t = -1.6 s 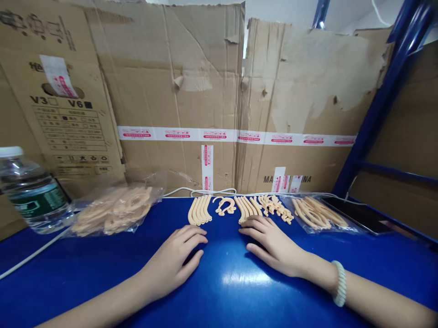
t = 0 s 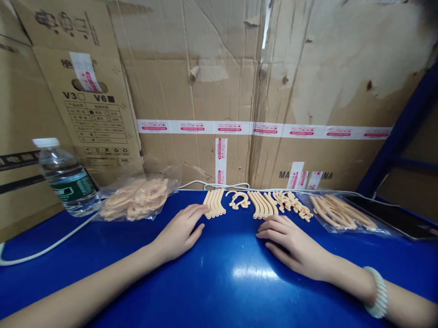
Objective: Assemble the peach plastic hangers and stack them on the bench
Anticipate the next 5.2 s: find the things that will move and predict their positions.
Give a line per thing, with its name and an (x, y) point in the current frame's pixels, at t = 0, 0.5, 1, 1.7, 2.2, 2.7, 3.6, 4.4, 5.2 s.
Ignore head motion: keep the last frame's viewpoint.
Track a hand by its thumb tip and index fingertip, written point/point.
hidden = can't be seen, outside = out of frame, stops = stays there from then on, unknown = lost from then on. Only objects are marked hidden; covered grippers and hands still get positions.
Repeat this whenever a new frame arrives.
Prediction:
peach plastic hanger arm: (206, 202) (206, 202) (206, 202) (202, 205) (197, 204) (231, 225) (206, 251) (209, 268) (215, 236)
peach plastic hanger hook: (233, 195) (233, 195) (233, 195) (233, 195) (231, 195) (252, 234) (259, 231) (255, 226) (263, 231)
left hand: (202, 223)/(212, 213) (202, 223)/(211, 213) (202, 224)/(210, 214) (198, 220)/(204, 220) (199, 217)/(202, 220) (228, 237)/(233, 245) (239, 257)/(225, 262) (243, 267)/(227, 284) (239, 254)/(224, 229)
right hand: (269, 244)/(257, 242) (267, 238)/(256, 236) (234, 204)/(230, 203) (230, 197)/(228, 192) (227, 191)/(229, 191) (261, 223)/(257, 222) (250, 256)/(253, 255) (246, 259)/(249, 256) (241, 257)/(249, 261)

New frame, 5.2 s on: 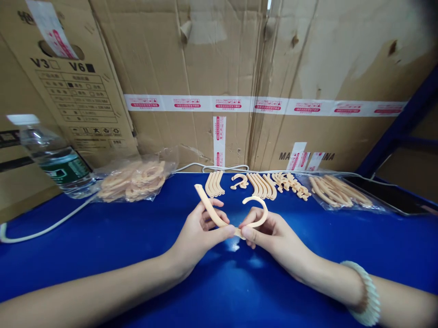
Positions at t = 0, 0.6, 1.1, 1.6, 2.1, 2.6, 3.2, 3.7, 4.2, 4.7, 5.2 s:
peach plastic hanger arm: (213, 213) (217, 210) (214, 207) (211, 209) (212, 209) (217, 214) (215, 215) (208, 200) (221, 217) (223, 210) (223, 209)
peach plastic hanger hook: (261, 207) (238, 202) (254, 205) (238, 203) (232, 209) (234, 220) (243, 208) (235, 184) (247, 196) (246, 189) (245, 189)
peach plastic hanger arm: (255, 184) (255, 181) (263, 183) (264, 187) (269, 207) (270, 219) (270, 215) (259, 209) (269, 219) (268, 211) (267, 210)
left hand: (236, 229)/(222, 207) (244, 235)/(231, 222) (244, 232)/(235, 228) (241, 231)/(231, 225) (241, 232)/(230, 221) (245, 241)/(237, 236) (246, 241)/(232, 230) (210, 196)/(206, 193) (210, 216)/(209, 218) (208, 210)/(214, 211) (206, 208)/(210, 211)
right hand: (239, 231)/(246, 235) (262, 199)/(250, 192) (271, 182)/(264, 183) (273, 196)/(271, 196) (251, 228)/(250, 223) (247, 246)/(247, 237) (241, 247)/(250, 237) (283, 211)/(284, 210) (292, 219)/(295, 221) (287, 210)/(294, 213) (287, 210)/(295, 212)

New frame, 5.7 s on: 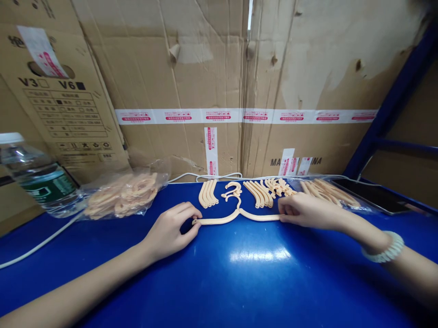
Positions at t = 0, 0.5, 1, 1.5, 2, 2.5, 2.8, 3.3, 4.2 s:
left hand: (198, 220)/(201, 222) (198, 218)/(201, 222) (191, 214)/(189, 219) (193, 210)/(192, 214) (193, 216)/(189, 223) (196, 210)/(193, 214) (195, 212)/(188, 220) (195, 212)/(199, 213) (190, 207)/(184, 221)
right hand: (282, 217)/(286, 219) (281, 216)/(287, 217) (287, 219)/(289, 217) (287, 220)/(290, 217) (287, 220)/(289, 217) (288, 220)/(290, 217) (287, 220)/(290, 217) (287, 220)/(290, 217) (289, 217)/(299, 218)

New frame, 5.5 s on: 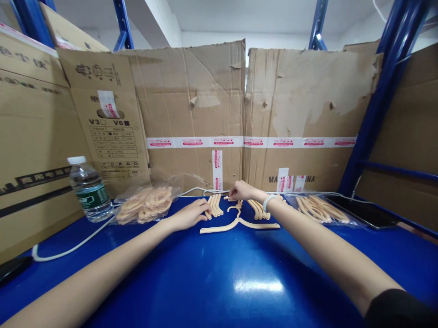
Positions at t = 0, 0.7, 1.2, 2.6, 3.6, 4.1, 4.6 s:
peach plastic hanger arm: (208, 206) (211, 197) (225, 221) (216, 236) (220, 223) (220, 222) (217, 221)
peach plastic hanger hook: (230, 197) (246, 188) (245, 204) (248, 217) (241, 214) (241, 214) (237, 212)
left hand: (206, 216)/(212, 217) (215, 207)/(218, 209) (234, 237)/(227, 221) (235, 246)/(226, 250) (240, 244)/(229, 232) (239, 243)/(227, 232) (238, 238)/(226, 229)
right hand: (227, 199)/(227, 195) (245, 185)/(242, 188) (245, 223)/(253, 217) (238, 237)/(244, 240) (249, 214)/(244, 222) (256, 216)/(251, 220) (266, 196)/(262, 196)

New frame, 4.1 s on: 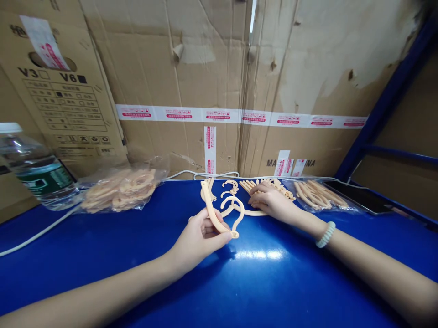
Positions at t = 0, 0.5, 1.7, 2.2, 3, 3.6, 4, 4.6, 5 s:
peach plastic hanger arm: (211, 213) (208, 212) (211, 216) (206, 218) (213, 224) (213, 221) stops
peach plastic hanger arm: (249, 190) (253, 190) (257, 213) (260, 212) (256, 221) (256, 219) stops
left hand: (235, 237)/(221, 223) (234, 233)/(220, 220) (235, 243)/(221, 225) (233, 237)/(217, 226) (203, 222)/(199, 220) (202, 220)/(206, 217) stops
right hand: (253, 203)/(247, 207) (270, 182)/(264, 181) (241, 241)/(242, 230) (240, 233)/(245, 227) (270, 214)/(268, 217) (269, 218)/(267, 216) (268, 220)/(268, 215) (270, 217)/(270, 214) (272, 219)/(264, 214)

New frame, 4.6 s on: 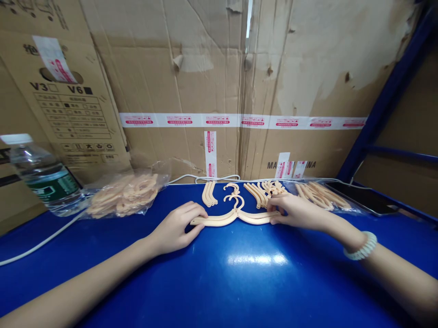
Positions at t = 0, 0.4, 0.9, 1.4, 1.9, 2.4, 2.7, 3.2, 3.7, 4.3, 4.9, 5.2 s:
left hand: (202, 223)/(209, 221) (202, 224)/(210, 219) (202, 224)/(209, 220) (202, 222)/(208, 220) (203, 222)/(208, 222) (202, 222)/(208, 224) (202, 221)/(208, 223) (202, 221)/(209, 223) (202, 221)/(208, 223) (202, 221)/(208, 222) (200, 217)/(206, 220) (198, 214)/(197, 220)
right hand: (271, 220)/(271, 217) (273, 222)/(265, 216) (270, 223)/(271, 219) (276, 289)/(275, 266) (277, 288)/(274, 266) (277, 290)/(274, 266) (276, 290)/(274, 266) (275, 289)/(274, 266) (276, 290)/(275, 267) (276, 289)/(275, 265) (276, 287)/(280, 268) (283, 273)/(281, 271)

